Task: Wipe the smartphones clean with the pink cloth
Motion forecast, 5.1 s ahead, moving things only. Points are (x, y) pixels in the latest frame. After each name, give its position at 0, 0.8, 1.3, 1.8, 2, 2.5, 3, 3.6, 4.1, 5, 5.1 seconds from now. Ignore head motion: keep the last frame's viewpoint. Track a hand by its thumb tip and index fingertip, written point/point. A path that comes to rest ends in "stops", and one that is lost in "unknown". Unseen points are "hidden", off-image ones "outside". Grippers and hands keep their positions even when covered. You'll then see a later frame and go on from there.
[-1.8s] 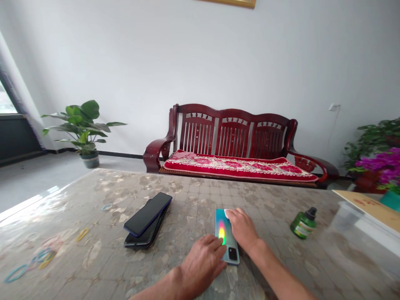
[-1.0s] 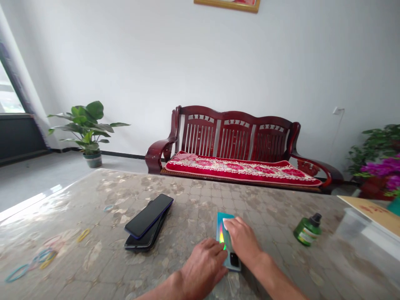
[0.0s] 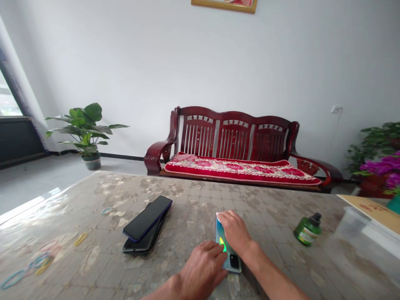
iridescent light-blue smartphone: (227, 242) (228, 241) (227, 241) (226, 242) (226, 242) (224, 240) (218, 236) (214, 235) (216, 236) (220, 234) (219, 234)
small pink cloth: (220, 217) (232, 237) (230, 230) (230, 233) (231, 234) (230, 235) (229, 233) (226, 227) (226, 231) (230, 238) (235, 234)
right hand: (225, 222)/(218, 222) (240, 244)/(228, 240) (236, 233)/(227, 234) (235, 240)/(228, 242) (234, 240)/(227, 240) (236, 236)/(228, 242) (235, 237)/(224, 236) (229, 231)/(220, 231) (229, 235)/(220, 235) (235, 242)/(223, 237) (239, 240)/(228, 235)

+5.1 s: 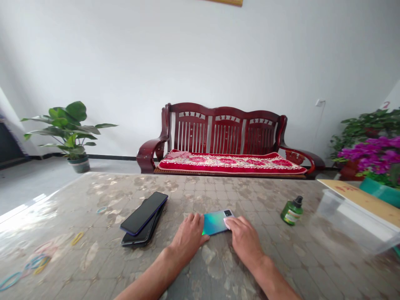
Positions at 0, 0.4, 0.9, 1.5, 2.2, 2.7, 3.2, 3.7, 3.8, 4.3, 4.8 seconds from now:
iridescent light-blue smartphone: (214, 223) (213, 221) (212, 218) (208, 215) (209, 212) (210, 214) (211, 212) (216, 211) (217, 210) (220, 204) (216, 203)
small pink cloth: (228, 222) (224, 219) (227, 213) (221, 208) (224, 203) (227, 200) (232, 201) (235, 205) (235, 205) (236, 197) (231, 195)
left hand: (208, 240)/(204, 223) (208, 236)/(204, 224) (205, 226)/(202, 225) (201, 221)/(198, 223) (200, 217)/(198, 221) (198, 215)/(195, 219) (199, 212)/(199, 212) (209, 210)/(210, 208) (214, 209)/(213, 207) (219, 201)/(217, 202) (215, 201)/(216, 199)
right hand: (232, 226)/(222, 223) (229, 222)/(219, 219) (231, 216)/(222, 212) (225, 213)/(216, 206) (227, 209)/(218, 201) (231, 203)/(222, 197) (233, 202)/(228, 197) (235, 204)/(229, 202) (235, 204)/(229, 202) (239, 200)/(233, 194) (238, 199)/(229, 189)

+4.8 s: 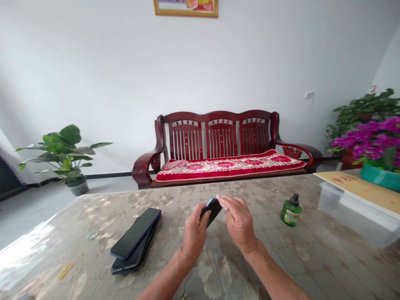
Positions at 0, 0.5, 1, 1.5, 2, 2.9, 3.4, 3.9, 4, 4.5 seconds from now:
iridescent light-blue smartphone: (209, 212) (207, 217) (206, 218) (198, 218) (192, 231) (209, 243) (213, 245) (213, 244) (214, 245) (216, 243)
small pink cloth: (222, 203) (221, 201) (218, 207) (211, 214) (211, 212) (215, 213) (208, 213) (206, 214) (207, 216) (208, 226)
left hand: (207, 211)/(209, 208) (206, 211)/(203, 198) (205, 207)/(207, 204) (192, 215)/(191, 213) (181, 236)/(184, 225) (202, 275)/(206, 235) (208, 281)/(211, 248) (213, 279)/(213, 250) (213, 278)/(212, 249) (214, 275)/(214, 255)
right hand: (230, 205)/(218, 197) (224, 204)/(219, 197) (221, 210)/(214, 203) (217, 217)/(206, 209) (219, 217)/(208, 210) (217, 213)/(213, 209) (211, 214)/(205, 210) (210, 215)/(204, 212) (213, 217)/(205, 215) (213, 229)/(205, 229)

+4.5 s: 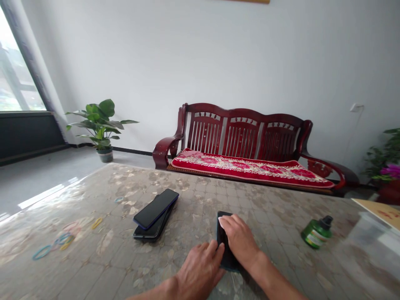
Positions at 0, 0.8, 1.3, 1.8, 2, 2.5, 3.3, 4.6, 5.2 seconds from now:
iridescent light-blue smartphone: (229, 240) (229, 239) (228, 238) (226, 234) (227, 233) (227, 233) (221, 229) (287, 274) (365, 288)
small pink cloth: (223, 222) (223, 215) (226, 225) (227, 228) (229, 216) (232, 227) (256, 218) stops
left hand: (223, 269)/(225, 251) (222, 267)/(226, 256) (223, 266)/(225, 255) (221, 260)/(223, 251) (221, 261)/(223, 248) (217, 256)/(223, 244) (226, 271)/(231, 259) (200, 235)/(207, 226) (202, 236)/(208, 227)
right hand: (227, 226)/(218, 223) (227, 219)/(218, 216) (232, 229)/(221, 222) (234, 234)/(222, 226) (234, 223)/(224, 217) (241, 233)/(228, 225) (229, 217)/(215, 209) (289, 285)/(282, 254) (354, 283)/(355, 266)

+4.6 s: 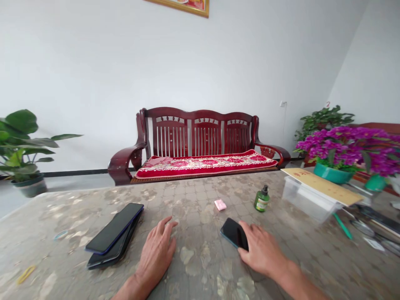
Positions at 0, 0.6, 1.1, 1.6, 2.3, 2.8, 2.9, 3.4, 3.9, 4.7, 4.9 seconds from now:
iridescent light-blue smartphone: (241, 238) (287, 226) (284, 224) (284, 224) (277, 220) stops
black smartphone with indigo edges: (116, 228) (116, 228) (116, 228) (116, 228) (116, 228) (115, 228) (118, 227) (118, 228) (118, 228) (116, 222) (115, 218)
green spray bottle: (262, 200) (262, 200) (256, 195) (251, 191) stops
left hand: (170, 237)/(176, 226) (172, 237)/(178, 227) (174, 238)/(180, 229) (175, 238)/(180, 230) (174, 239)/(182, 230) (137, 220)/(139, 206) (130, 222)/(123, 206) (127, 225)/(118, 219) (127, 223)/(120, 215) (127, 217)/(116, 206) (128, 212)/(118, 202)
right hand: (245, 247)/(240, 226) (285, 226)/(285, 215) unknown

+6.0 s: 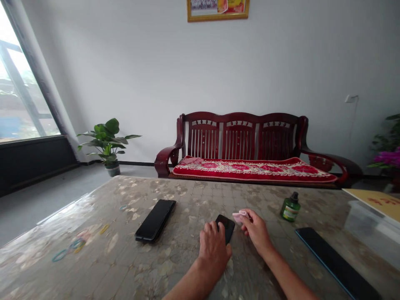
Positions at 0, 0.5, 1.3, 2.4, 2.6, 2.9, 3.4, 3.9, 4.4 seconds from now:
small pink cloth: (241, 217) (230, 219) (224, 227) (219, 223) (218, 228) (215, 220) (215, 218) (216, 215) (223, 217)
black smartphone with indigo edges: (219, 235) (219, 244) (223, 244) (223, 242) (223, 242) (222, 242) (223, 242) (223, 239) (222, 238)
left hand: (227, 245)/(222, 224) (218, 275)/(220, 251) (223, 271)/(225, 255) (224, 267)/(226, 259) (223, 268)/(226, 258) (223, 270)/(225, 257) (223, 269)/(223, 265) (222, 267)/(223, 261) (223, 264)/(222, 261)
right hand: (240, 214)/(238, 213) (233, 222)/(228, 219) (231, 230)/(221, 228) (226, 227)/(218, 225) (226, 232)/(217, 229) (221, 223)/(214, 224) (221, 222)/(214, 223) (220, 218)/(214, 220) (229, 221)/(223, 221)

